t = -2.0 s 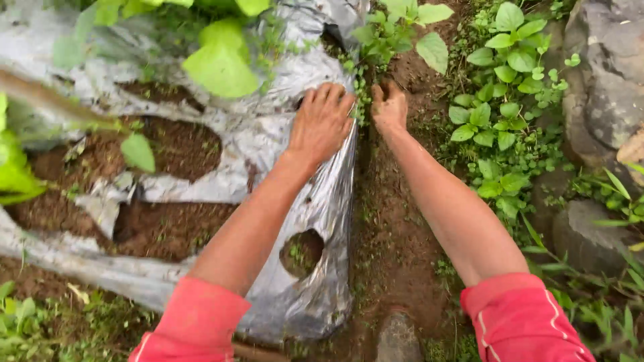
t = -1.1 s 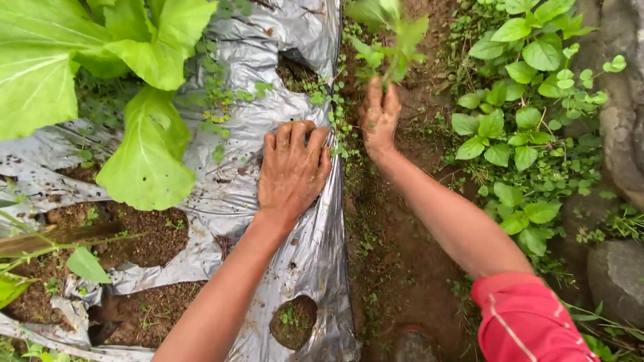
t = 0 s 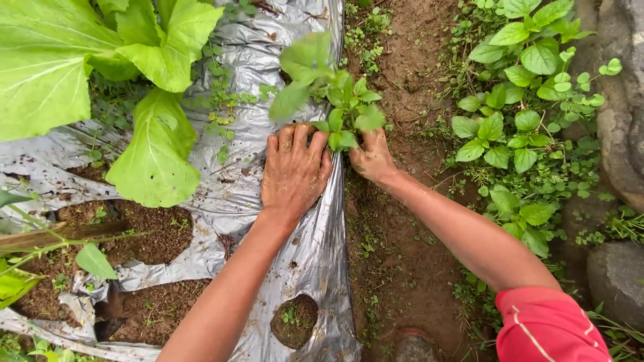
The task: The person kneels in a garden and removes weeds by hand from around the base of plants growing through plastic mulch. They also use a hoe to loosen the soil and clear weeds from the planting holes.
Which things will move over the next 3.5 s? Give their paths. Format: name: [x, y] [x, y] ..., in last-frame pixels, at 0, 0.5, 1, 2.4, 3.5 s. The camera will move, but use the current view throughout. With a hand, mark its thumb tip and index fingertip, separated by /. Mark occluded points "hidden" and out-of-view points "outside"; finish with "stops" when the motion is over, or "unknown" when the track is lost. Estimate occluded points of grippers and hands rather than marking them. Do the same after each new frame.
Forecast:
broad-leaved weed: [332, 93] [354, 69] [392, 92] hidden hidden
left hand: [323, 154]/[321, 142] [322, 153]/[321, 141] [322, 155]/[320, 142] [161, 133]/[103, 101] [183, 140]/[116, 101]
right hand: [353, 137]/[342, 132] [343, 118]/[343, 108] [346, 138]/[337, 130] [218, 60]/[213, 22] [209, 54]/[193, 35]

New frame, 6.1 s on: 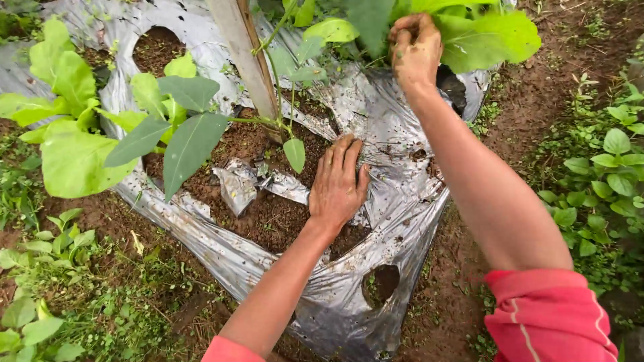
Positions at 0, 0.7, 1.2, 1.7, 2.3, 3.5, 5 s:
bunch of small clover-like weeds: hidden hidden hidden hidden hidden [412, 66] [294, 249]
left hand: [367, 166]/[360, 141] [350, 107]/[334, 83] [345, 107]/[331, 88] [345, 106]/[330, 88] [360, 85]/[368, 65] [343, 54]/[339, 53] [272, 264]/[281, 249]
right hand: [407, 32]/[396, 29] [379, 56]/[374, 56] [340, 53]/[330, 41] [403, 56]/[400, 58] [380, 64]/[374, 52] [407, 77]/[447, 54] [293, 236]/[277, 224]

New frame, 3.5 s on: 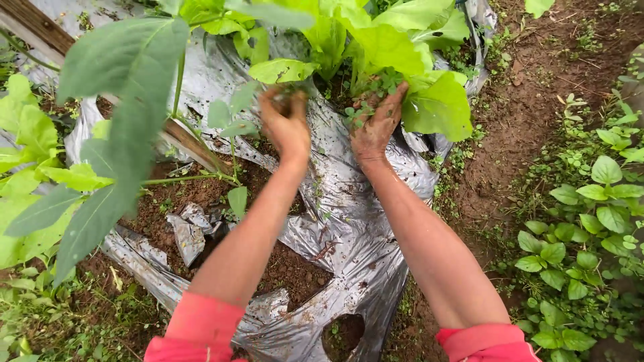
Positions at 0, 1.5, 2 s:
bunch of small clover-like weeds: [370, 99] [181, 339] hidden
left hand: [296, 91]/[294, 90] [155, 358]/[165, 341] outside
right hand: [366, 110]/[406, 85] [182, 324]/[165, 311] outside

